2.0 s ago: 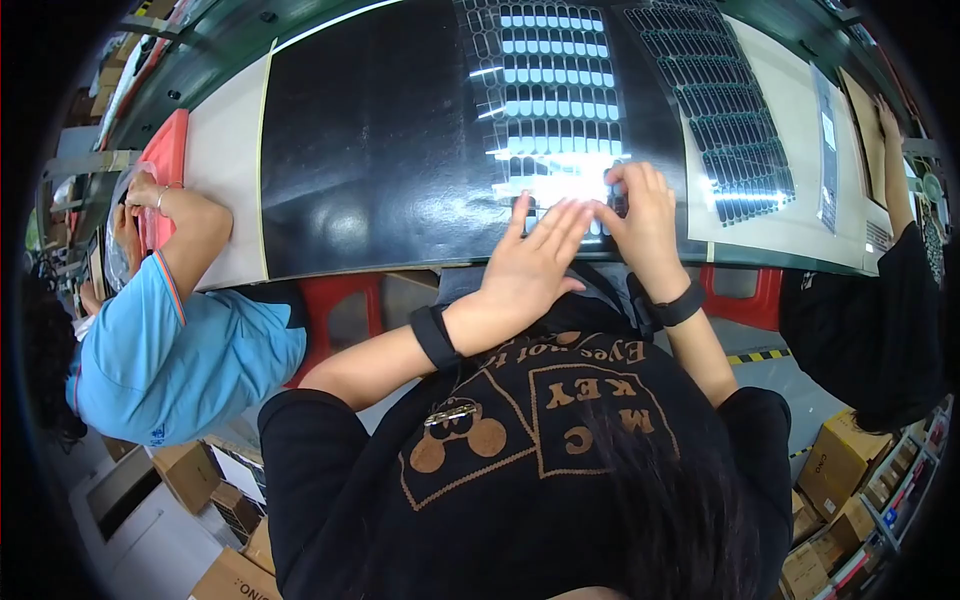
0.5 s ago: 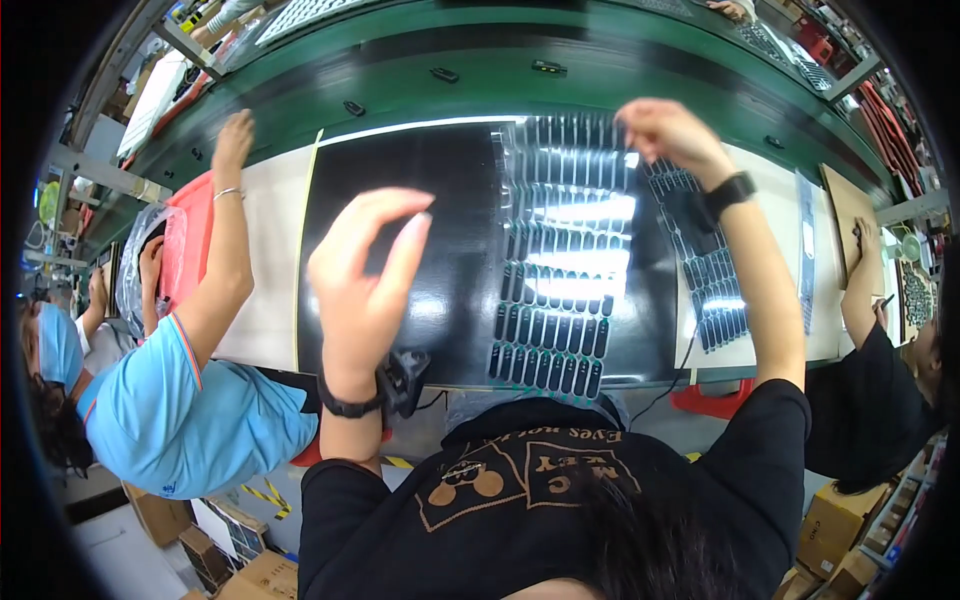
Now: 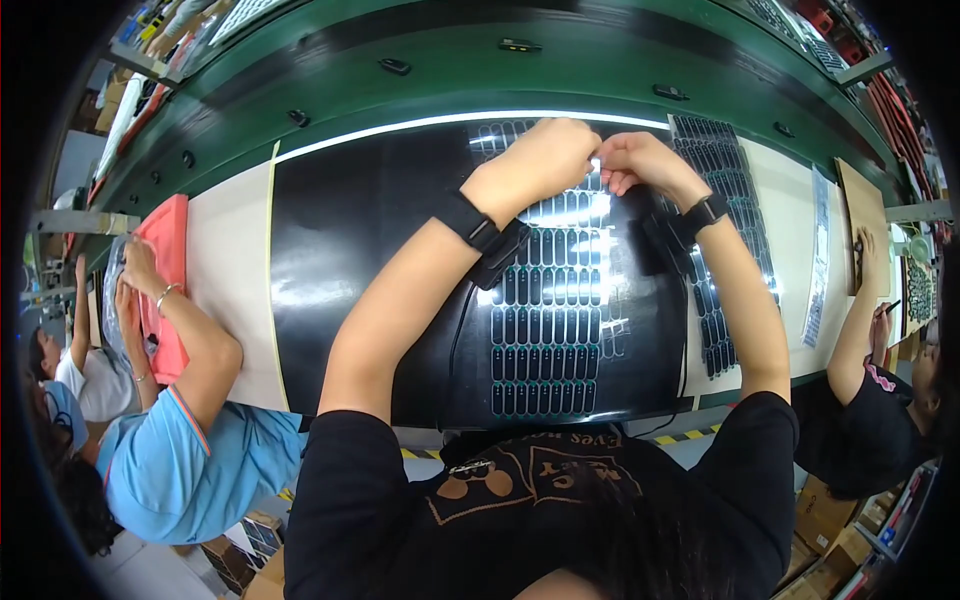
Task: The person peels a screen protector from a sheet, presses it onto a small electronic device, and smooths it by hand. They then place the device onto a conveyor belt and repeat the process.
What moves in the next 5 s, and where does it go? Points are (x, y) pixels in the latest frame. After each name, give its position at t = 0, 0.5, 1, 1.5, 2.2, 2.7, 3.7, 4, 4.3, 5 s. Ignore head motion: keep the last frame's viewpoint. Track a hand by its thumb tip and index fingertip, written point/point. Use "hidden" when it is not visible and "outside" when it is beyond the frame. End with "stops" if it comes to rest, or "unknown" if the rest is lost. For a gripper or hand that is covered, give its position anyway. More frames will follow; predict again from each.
clear sheet of black screen protectors: (547, 282) (544, 275) (516, 235) stops
small black electronic device: (519, 45) (519, 45) (519, 45) (519, 45) (426, 31) (498, 53) (443, 82) (450, 85) (459, 91) (454, 95)
black oval screen protector: hidden hidden hidden hidden (393, 112) (440, 114) (541, 130) (543, 130) (542, 130) (527, 121)
left hand: (587, 158)/(591, 151) (600, 177)/(600, 172) (533, 159)/(525, 155) (524, 141)/(524, 137) (369, 115)/(287, 51) unknown
right hand: (603, 158)/(599, 165) (602, 162)/(599, 169) (511, 82)/(540, 103) (551, 152)/(555, 155) (428, 37)/(432, 31) (526, 97)/(514, 71) (533, 152)/(520, 95) (537, 149)/(523, 95) (539, 146)/(525, 99) (544, 123)/(522, 94)

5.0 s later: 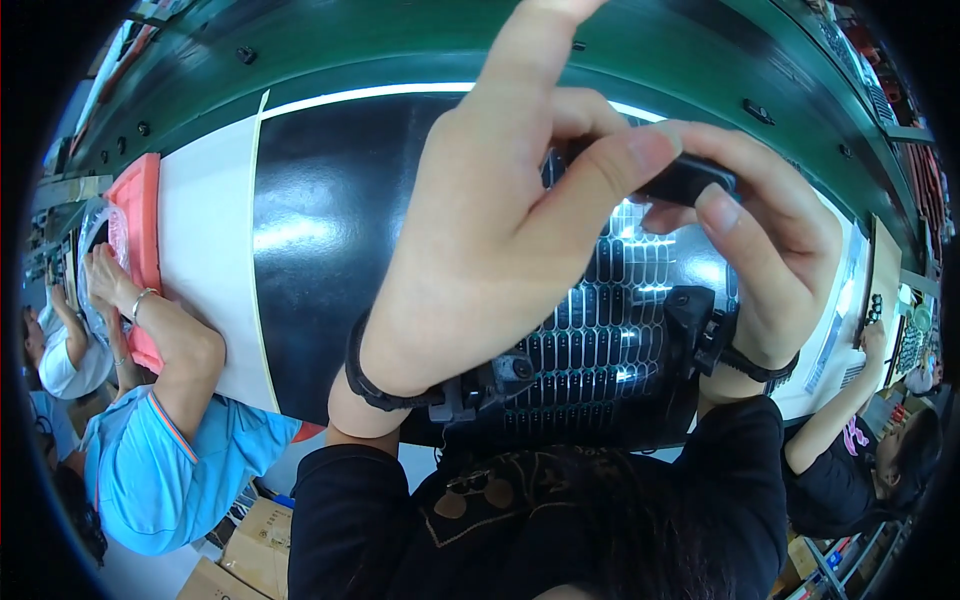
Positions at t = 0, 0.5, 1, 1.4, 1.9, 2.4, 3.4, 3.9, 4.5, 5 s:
small black electronic device: (672, 175) (688, 188) (620, 136) (606, 99) (582, 45) outside stops
small black electronic device: (743, 100) (743, 100) (743, 100) (743, 100) outside (656, 151) (678, 199) (668, 199) (672, 184) (648, 40)
black oval screen protector: (681, 181) (704, 202) (618, 136) hidden hidden hidden hidden hidden hidden hidden
black oval screen protector: hidden hidden hidden hidden hidden (653, 172) (686, 211) (681, 209) (703, 204) hidden
black oval screen protector: hidden hidden (602, 7) outside outside hidden hidden hidden hidden (563, 6)
right hand: (712, 204)/(679, 130) (751, 231)/(714, 149) (680, 119)/(623, 88) (559, 6)/outside (523, 9)/outside (634, 194)/(656, 111) (653, 237)/(680, 155) (650, 235)/(675, 159) (671, 229)/(680, 144) (672, 48)/(650, 30)

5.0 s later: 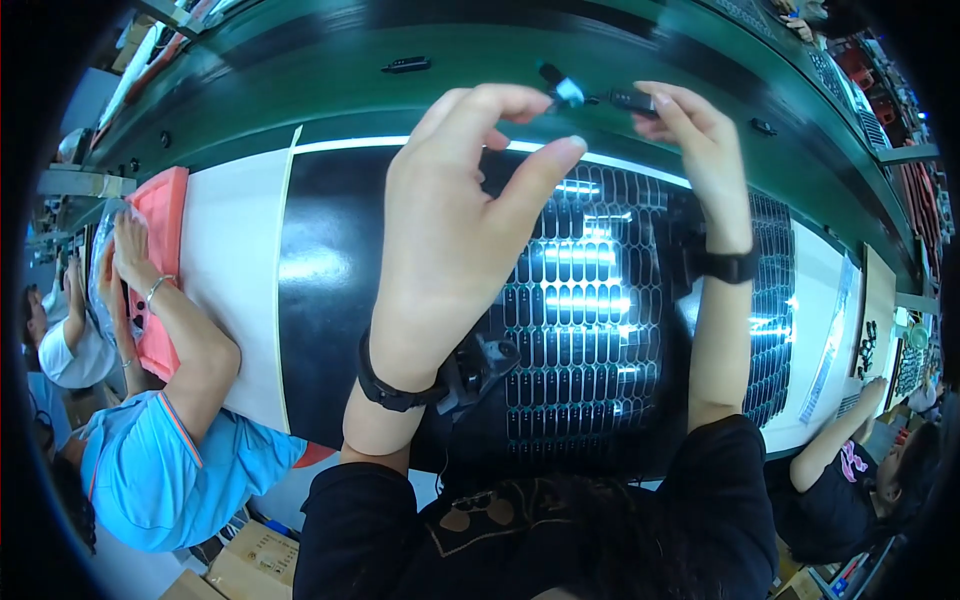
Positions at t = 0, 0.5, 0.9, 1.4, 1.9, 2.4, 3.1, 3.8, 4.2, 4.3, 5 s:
small black electronic device: (631, 102) (604, 50) stops
small black electronic device: (731, 155) (731, 155) (731, 155) (731, 155) (484, 77) (609, 112) (618, 209) (629, 196) (592, 173) (591, 161) (376, 88)
small black electronic device: (762, 126) (762, 126) (762, 126) (762, 126) (762, 126) (762, 126) (762, 126) (762, 126) (762, 126) (762, 126) (626, 36)
black oval screen protector: hidden (614, 181) (663, 208) (524, 153) (450, 110) (572, 190) (636, 224) (652, 208) (608, 176) (602, 163) hidden
black oval screen protector: (558, 81) (555, 146) (418, 100) (372, 45) (334, 4) hidden hidden hidden hidden hidden (545, 161)
left hand: (553, 160)/(541, 104) (510, 138)/(502, 124) (420, 110)/(390, 72) (403, 93)/(348, 21) (417, 124)/(329, 32) (482, 173)/(415, 39) (526, 220)/(487, 91) (522, 218)/(492, 119) (548, 180)/(516, 88) (561, 168)/(528, 77) (524, 168)/(508, 146)
right hand: (653, 106)/(635, 90) (620, 204)/(620, 187) (646, 194)/(657, 184) (553, 173)/(554, 152) (476, 79)/(500, 53) (624, 122)/(585, 111) (602, 262)/(627, 180) (622, 236)/(638, 163) (644, 163)/(601, 139) (629, 141)/(588, 131) (620, 53)/(624, 38)

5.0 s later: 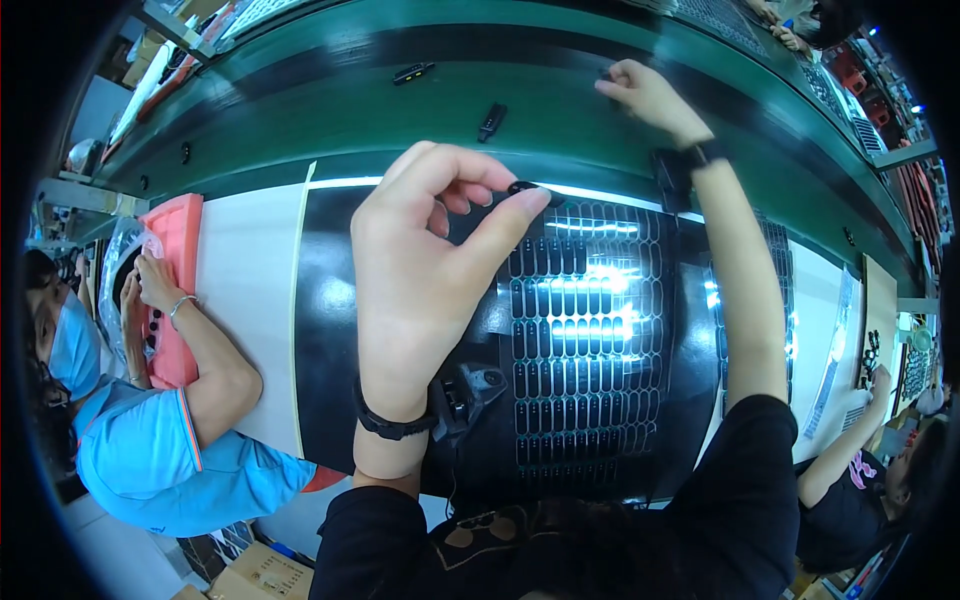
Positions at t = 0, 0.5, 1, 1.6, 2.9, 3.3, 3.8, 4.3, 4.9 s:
small black electronic device: (609, 78) (616, 231) (618, 224) (626, 226) (603, 157) (587, 167) stops
small black electronic device: hidden hidden (697, 195) (697, 195) (697, 195) (697, 195) (630, 175) (620, 162) (590, 111)
black oval screen protector: (534, 192) (615, 249) (622, 237) (632, 238) hidden hidden hidden hidden hidden
left hand: (517, 198)/(503, 180) (572, 233)/(551, 241) (575, 210)/(561, 227) (581, 218)/(566, 229) (567, 237)/(561, 230) (577, 246)/(575, 240) (588, 230)/(589, 217) (580, 226)/(585, 215) (570, 227)/(577, 205)
right hand: (604, 95)/(608, 80) (618, 267)/(634, 207) (620, 269)/(642, 208) (616, 264)/(643, 205) (611, 189)/(615, 158) (602, 238)/(610, 208) (605, 158)/(637, 146) (586, 137)/(620, 131) (577, 94)/(606, 112)

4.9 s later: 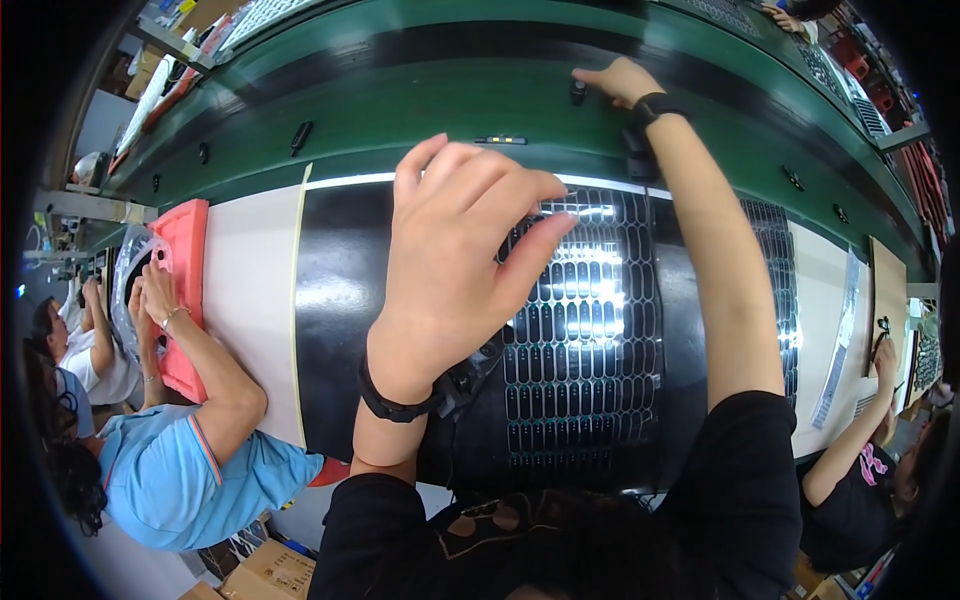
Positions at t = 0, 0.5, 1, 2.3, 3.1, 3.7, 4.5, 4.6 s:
small black electronic device: (578, 90) (556, 63) (496, 244) (581, 259) (452, 107) stops
small black electronic device: (792, 178) (792, 178) (792, 178) (792, 178) (685, 137) (621, 122) (602, 222) (601, 223)
black oval screen protector: hidden (495, 201) (580, 258) (615, 269) hidden hidden hidden hidden
black oval screen protector: hidden (506, 134) (530, 121) hidden (557, 167) (578, 238) (609, 234) (608, 234)
left hand: (536, 215)/(539, 192) (487, 209)/(477, 133) (529, 247)/(491, 121) (511, 230)/(476, 152) (542, 183)/(539, 147) (552, 234)/(540, 226) (564, 217)/(549, 228) (566, 219)/(550, 229)
right hand: (569, 73)/(602, 90) (556, 77)/(552, 67) (585, 253)/(584, 192) (608, 286)/(611, 223) (665, 121)/(673, 103) (652, 122)/(627, 107) (603, 257)/(613, 187) (604, 258)/(614, 188)

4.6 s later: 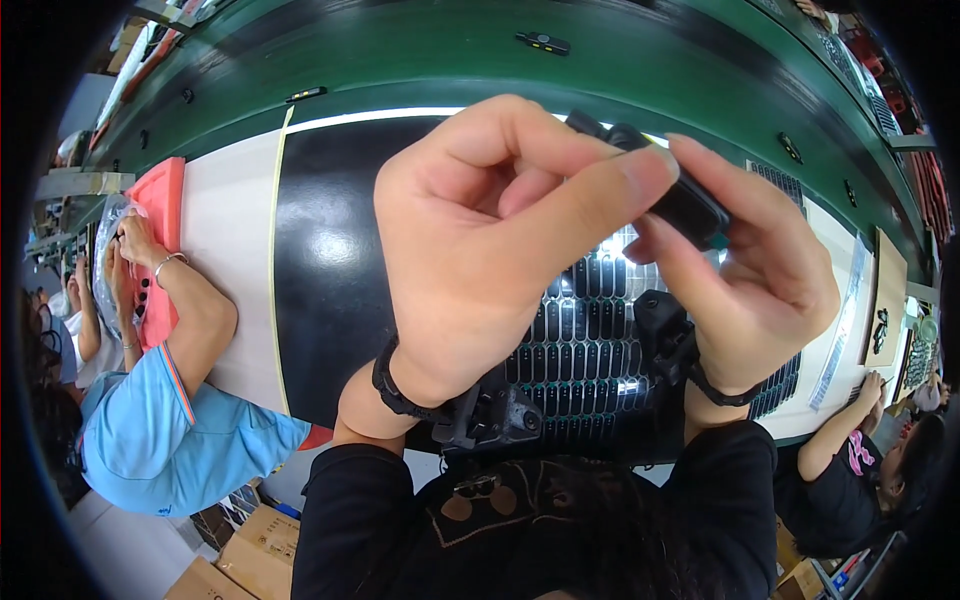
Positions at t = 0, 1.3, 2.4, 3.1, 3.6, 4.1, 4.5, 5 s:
small black electronic device: (669, 186) (633, 78) (554, 57) (554, 57) (554, 57) (554, 57) hidden hidden
small black electronic device: (790, 147) (790, 147) (790, 147) (790, 147) (790, 147) (690, 62) (729, 130) (682, 202)
black oval screen protector: hidden hidden hidden hidden hidden hidden (621, 235) (675, 251)
black oval screen protector: hidden hidden hidden hidden hidden hidden (606, 75) (570, 2)
left hand: (644, 179)/(622, 188) (530, 128)/(531, 128) (561, 142)/(545, 132) (542, 162)/(539, 150) (575, 175)/(571, 166) (583, 182)/(583, 163) (561, 220)/(536, 65) (600, 228)/(508, 28)
right hand: (657, 225)/(683, 146) (654, 68)/(638, 64) outside (663, 398)/(643, 362) (580, 160)/(593, 132) (667, 61)/(676, 56) (689, 123)/(683, 104) (671, 252)/(706, 179)

